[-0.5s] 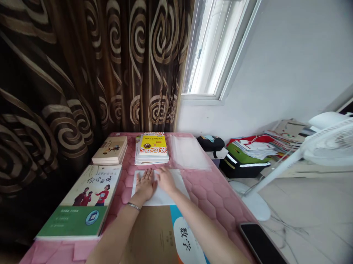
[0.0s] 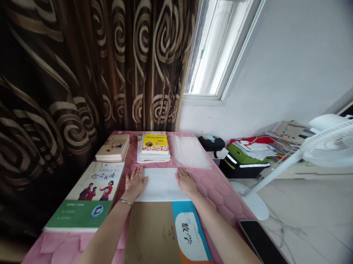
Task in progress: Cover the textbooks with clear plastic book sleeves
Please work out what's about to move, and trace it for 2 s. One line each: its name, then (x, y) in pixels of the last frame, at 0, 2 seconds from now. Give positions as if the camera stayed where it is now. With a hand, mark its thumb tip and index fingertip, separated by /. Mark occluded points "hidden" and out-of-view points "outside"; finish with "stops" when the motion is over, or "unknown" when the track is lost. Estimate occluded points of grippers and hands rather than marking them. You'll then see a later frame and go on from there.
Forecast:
clear plastic book sleeve: (161, 185) (136, 200)
left hand: (145, 177)/(142, 167) (123, 189)/(116, 192)
right hand: (177, 174)/(177, 169) (188, 175)/(187, 177)

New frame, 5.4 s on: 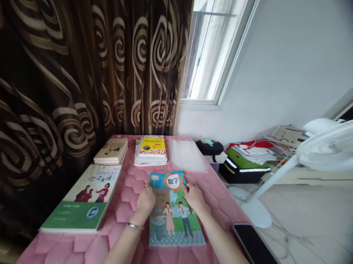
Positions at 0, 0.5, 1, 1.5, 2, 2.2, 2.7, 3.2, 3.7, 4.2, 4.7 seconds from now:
blue math textbook: (172, 208) (170, 207) (162, 206) (162, 207) (160, 206) (161, 207) (161, 206) (159, 203) stops
clear plastic book sleeve: (172, 208) (170, 207) (162, 206) (162, 207) (160, 206) (161, 207) (161, 206) (159, 203) stops
right hand: (185, 185)/(185, 188) (181, 183)/(183, 187) (175, 183)/(176, 186) (176, 187)/(173, 181) (176, 187)/(173, 181) (176, 187)/(173, 181) (170, 194)/(168, 186) (169, 219)/(168, 202) (167, 220)/(169, 203) (163, 222)/(160, 205) (156, 204)/(156, 193)

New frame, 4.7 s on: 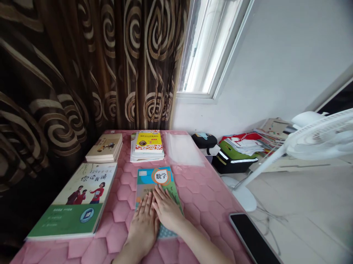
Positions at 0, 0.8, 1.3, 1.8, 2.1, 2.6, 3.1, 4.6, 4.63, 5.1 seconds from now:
blue math textbook: (157, 199) (159, 202) (159, 201) (158, 199) (158, 199) (159, 200) (162, 196) (159, 207) stops
clear plastic book sleeve: (157, 199) (159, 202) (159, 202) (158, 199) (158, 199) (159, 200) (162, 196) (155, 196) (154, 189) (151, 162)
left hand: (156, 216)/(156, 199) (153, 177)/(150, 168) (157, 208)/(157, 191) (154, 221)/(157, 203) (155, 221)/(158, 202) (154, 221)/(158, 202) (155, 221)/(155, 201) (124, 184)/(124, 183) (124, 184)/(124, 183) (133, 190)/(135, 183)
right hand: (155, 202)/(154, 190) (161, 178)/(160, 170) (161, 178)/(161, 169) (158, 209)/(155, 195) (169, 215)/(167, 199) unknown

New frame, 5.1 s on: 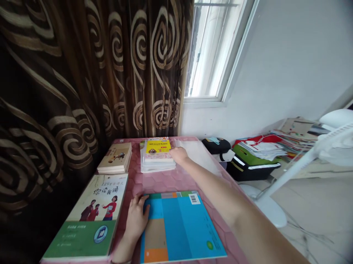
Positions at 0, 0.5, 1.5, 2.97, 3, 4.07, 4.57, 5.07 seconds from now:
clear plastic book sleeve: (163, 172) (165, 175) (169, 181) (169, 181) (169, 181) (167, 176) (173, 172) (169, 178)
left hand: (146, 204)/(148, 196) (146, 204)/(148, 194) (165, 248)/(169, 227) (154, 231)/(153, 232) (152, 230)/(151, 228) (141, 179)/(142, 179) (152, 172)/(149, 175) (151, 187)/(149, 182)

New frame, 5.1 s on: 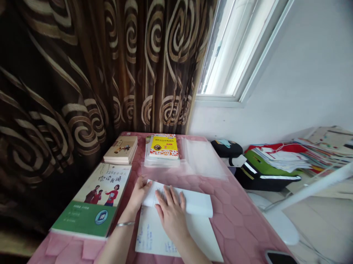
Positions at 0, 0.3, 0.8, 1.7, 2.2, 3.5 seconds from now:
blue math textbook: (176, 219) (176, 220) (176, 219) (171, 214) (174, 214) (175, 214)
right hand: (160, 203)/(155, 192) (157, 205)/(154, 195) (155, 204)/(153, 195) (189, 186)/(193, 177) (195, 184)/(201, 177) (197, 185)/(198, 182)

